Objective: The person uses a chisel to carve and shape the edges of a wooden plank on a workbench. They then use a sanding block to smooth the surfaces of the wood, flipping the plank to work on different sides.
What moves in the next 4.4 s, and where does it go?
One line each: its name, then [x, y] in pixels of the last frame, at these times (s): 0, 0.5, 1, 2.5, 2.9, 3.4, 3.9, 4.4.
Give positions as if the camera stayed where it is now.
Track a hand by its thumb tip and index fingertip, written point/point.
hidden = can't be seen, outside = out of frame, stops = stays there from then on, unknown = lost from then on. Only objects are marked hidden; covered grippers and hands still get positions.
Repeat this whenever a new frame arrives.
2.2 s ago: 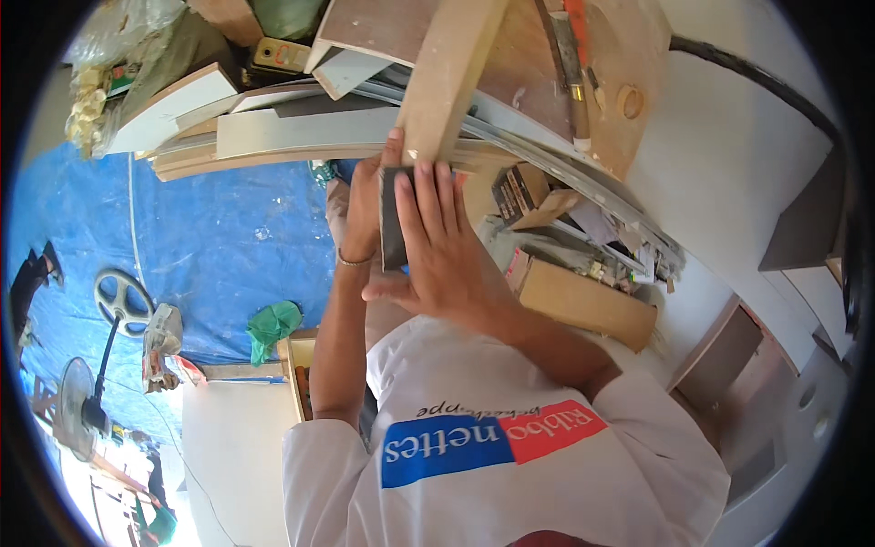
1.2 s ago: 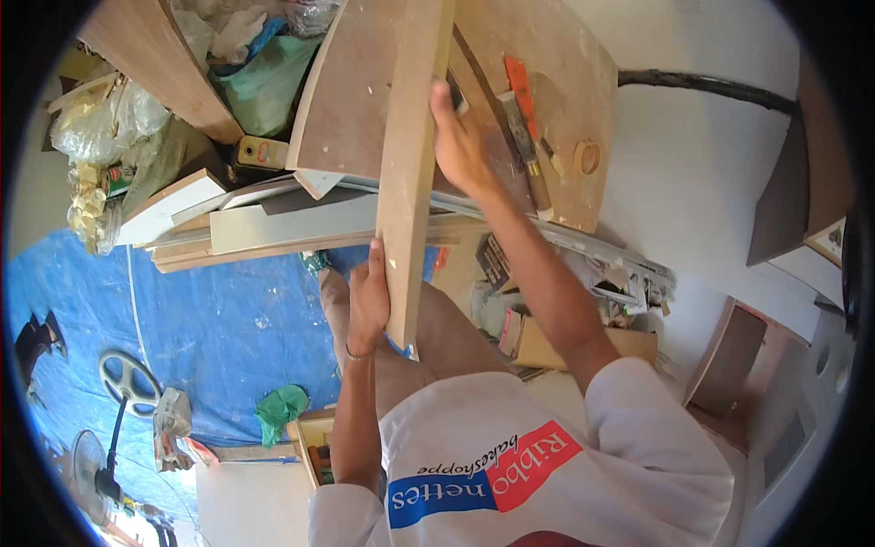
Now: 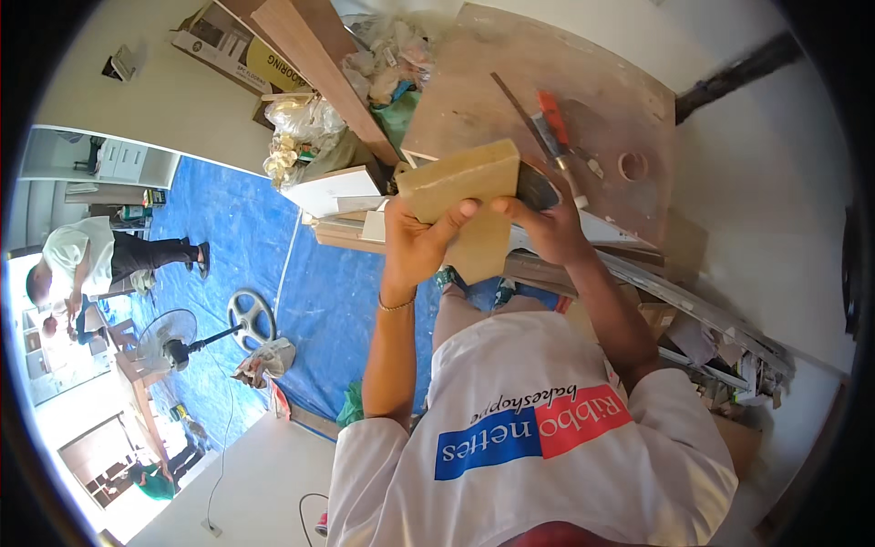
long wooden plank with one white face: [472, 212] [525, 250] [546, 248] [456, 131] [431, 151] [446, 153] stops
dark sanding block: [536, 187] [602, 205] [600, 203] hidden [486, 128] [416, 194] [448, 129] hidden
left hand: [478, 210]/[470, 177] [551, 252]/[533, 216] [550, 259]/[545, 225] [426, 240]/[420, 184] [407, 211]/[407, 192] [427, 230]/[406, 210] [422, 221]/[415, 198] [419, 216]/[410, 195]
right hand: [499, 201]/[494, 160] [578, 282]/[582, 232] [574, 276]/[572, 234] [449, 142]/[471, 126] [470, 137]/[479, 130] [431, 212]/[411, 203] [465, 160]/[438, 144] [483, 110]/[466, 96]

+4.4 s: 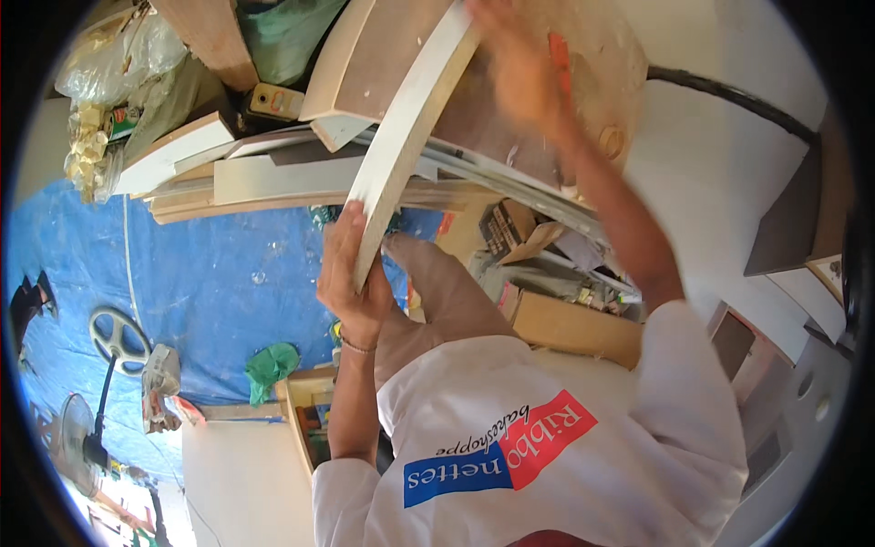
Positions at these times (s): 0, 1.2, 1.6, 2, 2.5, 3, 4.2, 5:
long wooden plank with one white face: [410, 116] [417, 98] [423, 95] [440, 88] [435, 93] [423, 97] [443, 67] [436, 97]
dark sanding block: hidden hidden outside [504, 24] [480, 27] [429, 81] [408, 125] hidden
left hand: [368, 237]/[356, 210] [420, 231]/[399, 198] [423, 216]/[402, 191] [425, 218]/[401, 176] [407, 212]/[388, 176] [406, 213]/[383, 174] [398, 214]/[380, 177] [380, 230]/[374, 194]

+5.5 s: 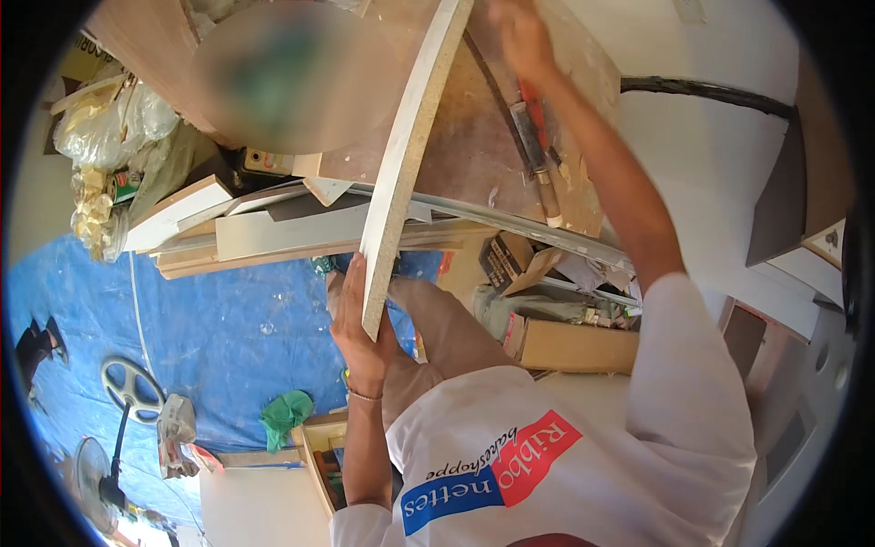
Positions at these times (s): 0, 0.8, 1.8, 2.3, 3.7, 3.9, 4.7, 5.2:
long wooden plank with one white face: [410, 137] [493, 311] [502, 439] [402, 335] [336, 305] [318, 383] [350, 398] [454, 506]
dark sanding block: hidden [558, 227] [602, 268] [573, 185] stops
short white laminated board: [325, 189] [325, 189] [325, 189] hidden [437, 217] [425, 192] [332, 165] [341, 203]
left hand: [372, 291]/[360, 261] [463, 541]/[409, 539] outside [384, 397]/[360, 394] [316, 436]/[300, 431] [360, 527]/[346, 531] [382, 510]/[368, 521] outside
right hand: [493, 9]/outside [586, 221]/[557, 200] [613, 269]/[601, 248] [573, 250]/[586, 220] [460, 194]/[462, 178] [433, 148]/[432, 142] [349, 113]/[368, 93] [422, 431]/[390, 412]

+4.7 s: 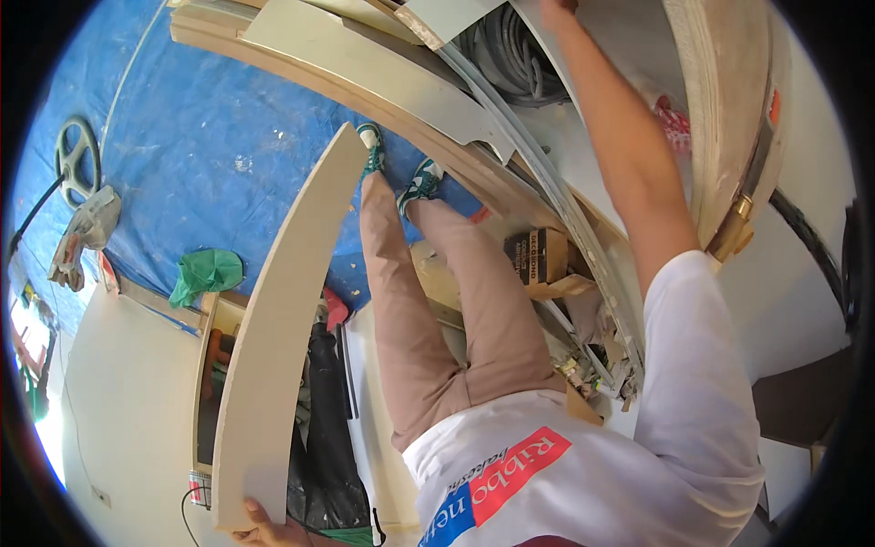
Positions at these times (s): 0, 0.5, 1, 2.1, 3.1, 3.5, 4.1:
long wooden plank with one white face: [280, 315] outside [770, 433] outside outside outside outside
chisel with wooden handle and brass collar: [744, 198] [744, 198] [744, 198] [725, 211] [710, 153] [739, 209] [738, 173]
short white laminated board: [458, 14] [483, 17] [483, 17] [483, 17] [483, 17] hidden hidden
right hand: outside [384, 466]/[352, 423] [627, 411]/[638, 355] [693, 224]/[723, 200] [663, 185]/[708, 133] [713, 227]/[735, 186] [720, 204]/[727, 153]

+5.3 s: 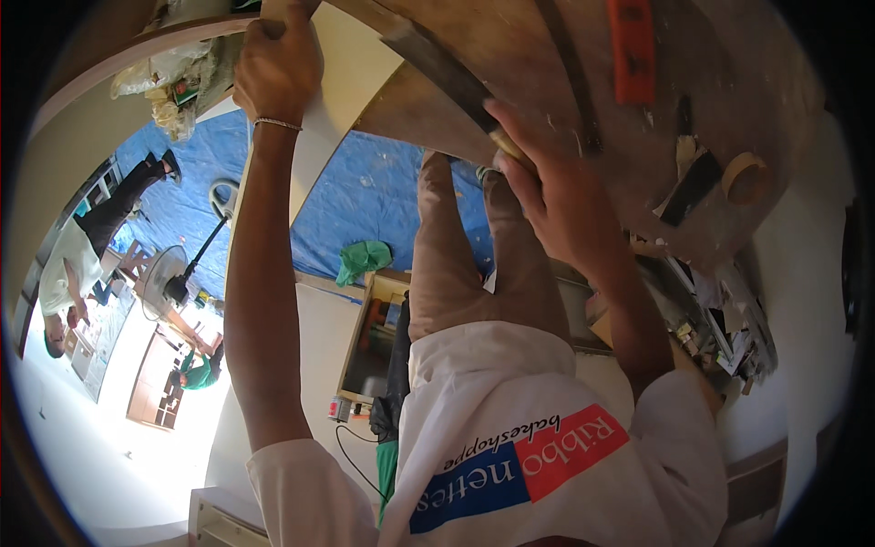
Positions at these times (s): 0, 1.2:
chisel with wooden handle and brass collar: [496, 131] [466, 96]
right hand: [503, 162]/[493, 103] [475, 119]/[454, 65]

